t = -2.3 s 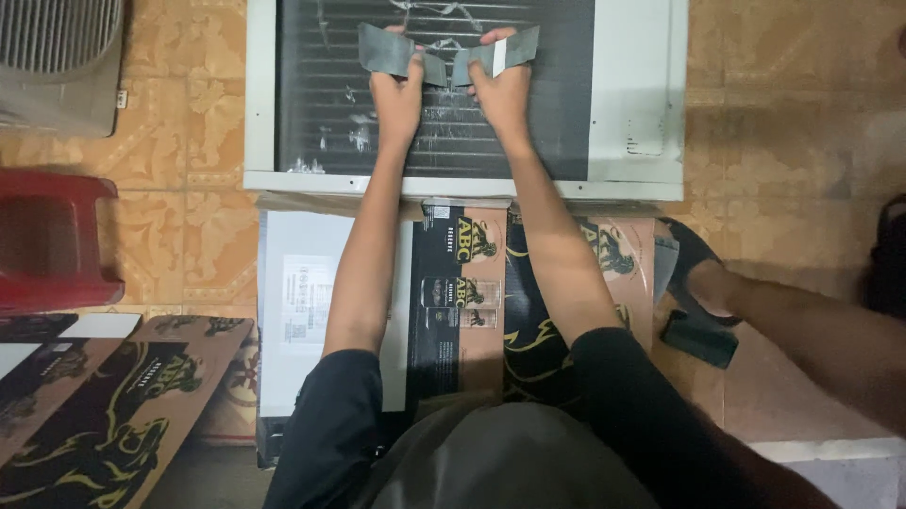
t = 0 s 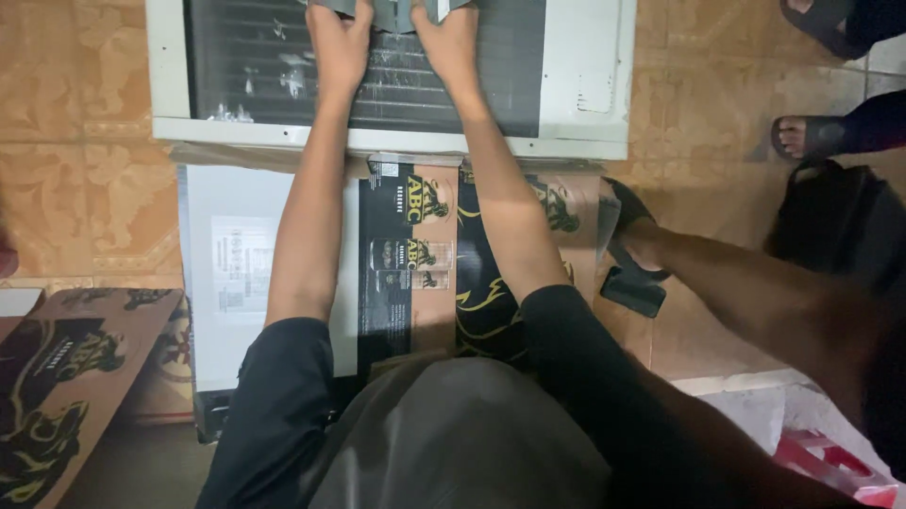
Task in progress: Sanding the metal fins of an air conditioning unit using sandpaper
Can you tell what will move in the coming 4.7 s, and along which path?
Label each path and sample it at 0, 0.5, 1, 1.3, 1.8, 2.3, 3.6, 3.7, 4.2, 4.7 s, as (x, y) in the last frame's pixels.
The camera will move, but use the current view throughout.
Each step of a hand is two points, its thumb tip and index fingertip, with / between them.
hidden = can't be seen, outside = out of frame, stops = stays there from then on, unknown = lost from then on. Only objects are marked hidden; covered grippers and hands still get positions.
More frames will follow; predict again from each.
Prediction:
plain dark gray sandpaper strip: (344, 7) (340, 7) outside outside outside outside (225, 83) stops
gray sandpaper strip with white band: (439, 7) (432, 8) (437, 5) outside outside (458, 7) (452, 19) stops
left hand: outside/(349, 27) outside/(346, 11) outside outside outside outside (258, 89)/(228, 55) (256, 83)/(235, 56) (260, 84)/(241, 62) (254, 71)/(241, 55)
right hand: outside (415, 9)/(433, 26) (422, 6)/outside (413, 2)/outside (419, 4)/outside (432, 19)/outside (430, 30)/(446, 1) stops

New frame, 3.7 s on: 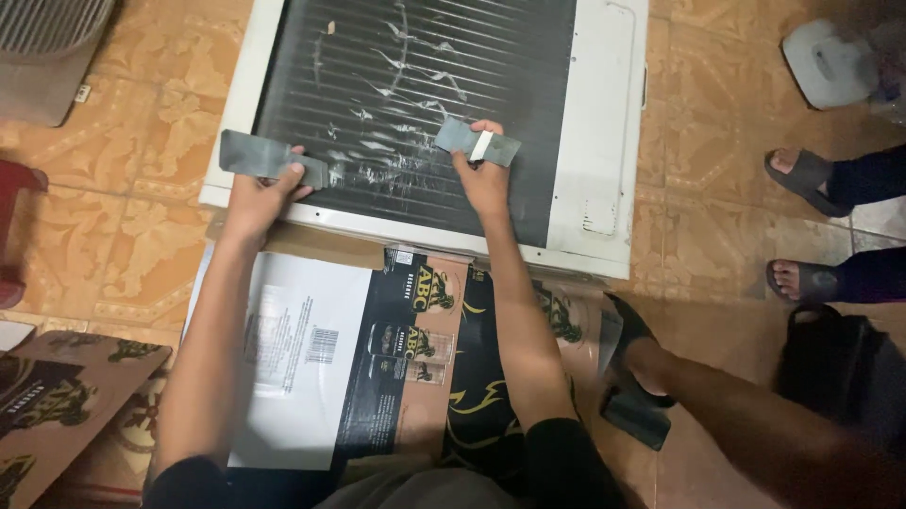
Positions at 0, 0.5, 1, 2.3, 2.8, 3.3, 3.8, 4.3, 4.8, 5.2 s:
plain dark gray sandpaper strip: (273, 160) (277, 167) (275, 164) (286, 171) stops
left hand: (301, 170)/(290, 148) (305, 171)/(294, 152) (303, 160)/(295, 147) (318, 162)/(317, 164) (314, 166)/(313, 169) (320, 159)/(297, 151) (318, 165)/(304, 155) (323, 155)/(306, 155) (321, 159)/(304, 151) (320, 142)/(309, 160)

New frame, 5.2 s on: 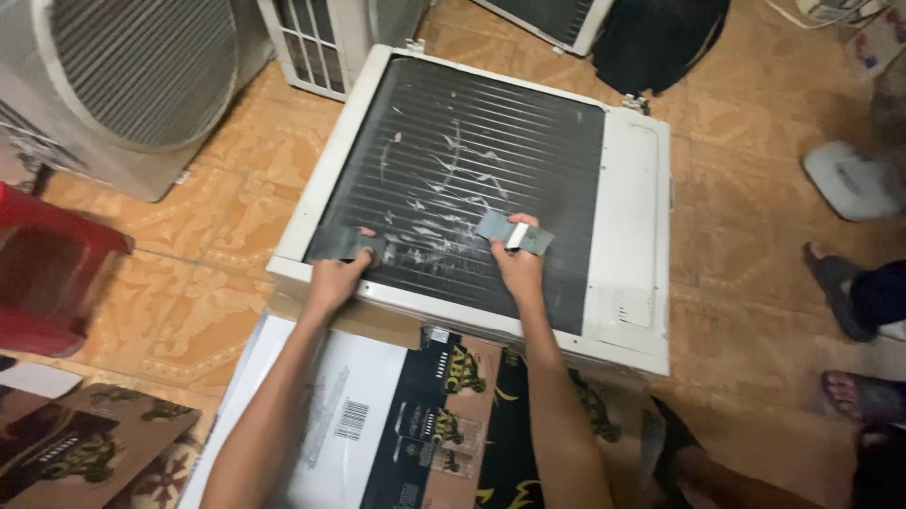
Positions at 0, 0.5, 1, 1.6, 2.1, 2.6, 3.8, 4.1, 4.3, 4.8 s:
plain dark gray sandpaper strip: (345, 246) (339, 245) (340, 244) (361, 248) (358, 250) (357, 238) (356, 244) (363, 244) (358, 240) (324, 233)
left hand: (379, 224)/(366, 239) (370, 244)/(357, 226) (376, 240)/(356, 232) (373, 248)/(376, 233) (373, 249)/(378, 234) (378, 240)/(370, 237) (379, 240)/(374, 228) (389, 240)/(380, 234) (386, 237)/(377, 229) (354, 234)/(349, 219)

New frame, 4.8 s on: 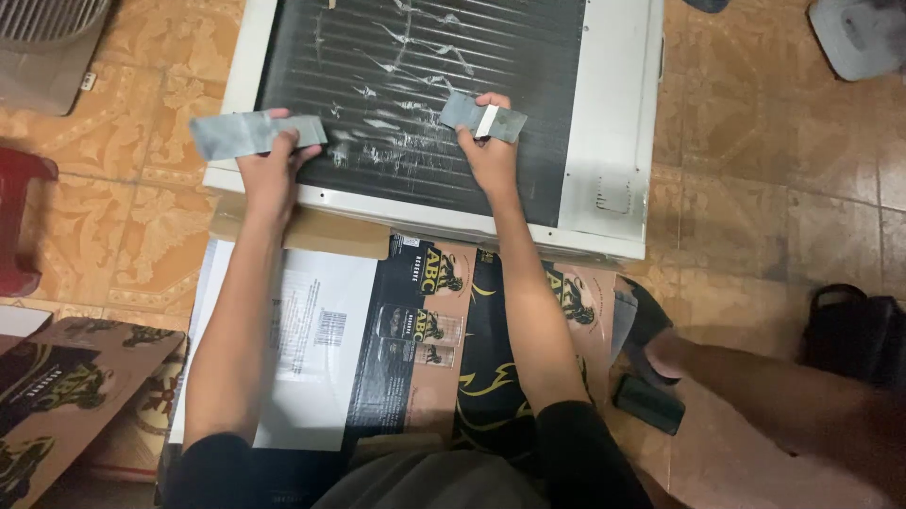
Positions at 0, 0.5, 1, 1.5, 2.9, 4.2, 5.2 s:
plain dark gray sandpaper strip: (258, 134) (287, 143) (337, 136) (366, 152) (407, 133) (378, 145) (379, 148)
gray sandpaper strip with white band: (484, 119) (484, 119) (474, 137) (460, 141) (467, 137) stops
left hand: (294, 133)/(286, 115) (315, 141)/(310, 125) (367, 139)/(358, 125) (388, 151)/(385, 135) (412, 143)/(420, 130) (396, 147)/(399, 136) (397, 144)/(402, 137)
right hand: (459, 124)/(477, 103) (464, 125)/(476, 107) (456, 143)/(466, 125) (441, 152)/(449, 131) (450, 143)/(452, 116) stops

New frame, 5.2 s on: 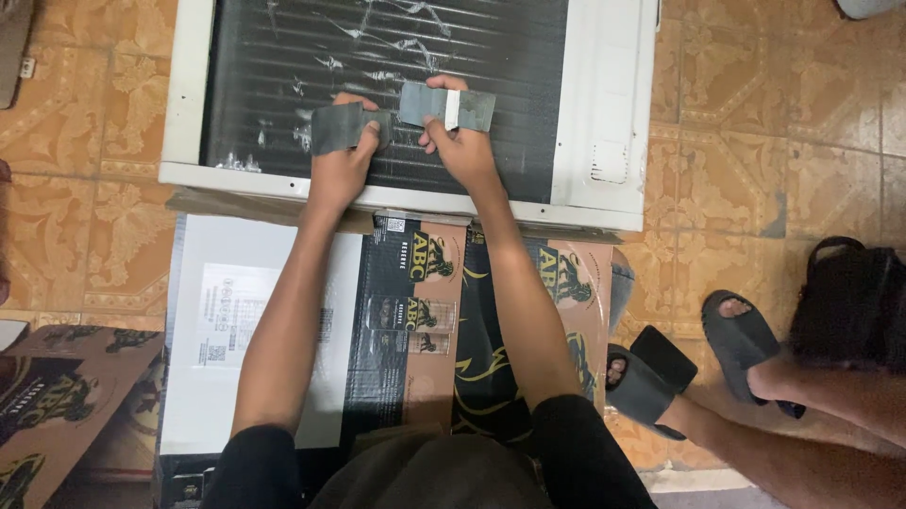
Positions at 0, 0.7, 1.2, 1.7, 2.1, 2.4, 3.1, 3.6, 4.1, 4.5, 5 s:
plain dark gray sandpaper strip: (348, 127) (355, 130) (351, 128) (354, 130) (355, 130) (354, 130) (368, 137) (359, 133) (364, 129) (366, 127) (287, 104)
left hand: (368, 122)/(372, 113) (377, 124)/(382, 114) (373, 123)/(377, 111) (379, 123)/(384, 114) (377, 123)/(381, 114) (378, 123)/(381, 116) (384, 131)/(387, 126) (381, 127)/(384, 123) (384, 128)/(384, 124) (386, 126)/(383, 125) (327, 103)/(316, 85)

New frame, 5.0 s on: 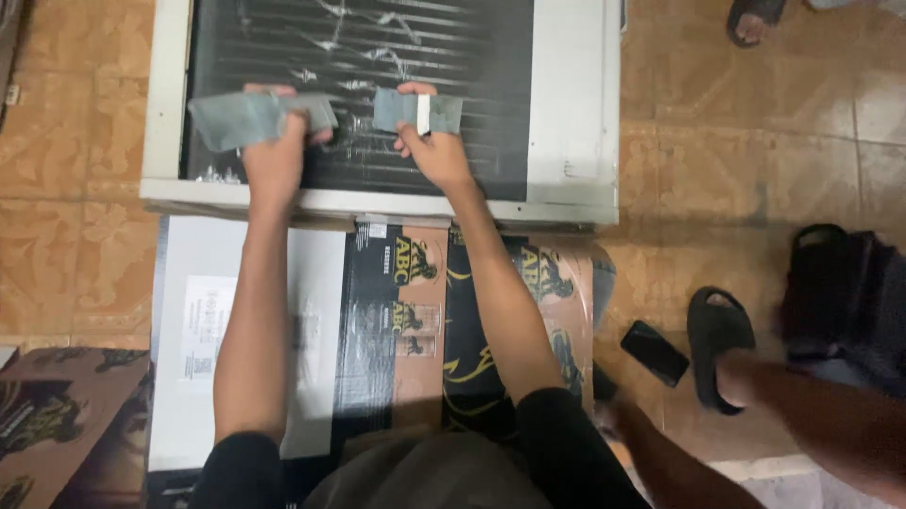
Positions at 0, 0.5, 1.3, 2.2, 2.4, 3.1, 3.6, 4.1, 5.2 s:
plain dark gray sandpaper strip: (262, 119) (290, 131) (169, 125) (164, 145) (168, 148) (172, 145) (172, 145) (172, 145) (168, 154)
gray sandpaper strip with white band: (418, 112) (451, 108) (447, 109) (437, 110) stops
left hand: (301, 116)/(290, 99) (316, 121)/(311, 113) (196, 117)/(203, 104) (188, 132)/(193, 116) (191, 131)/(200, 120) (201, 130)/(203, 118) (202, 132)/(205, 120) (207, 131)/(204, 117) (198, 135)/(199, 124)
right hand: (403, 125)/(402, 94) (436, 101)/(439, 87) (435, 99)/(432, 89) (414, 110)/(421, 97) stops

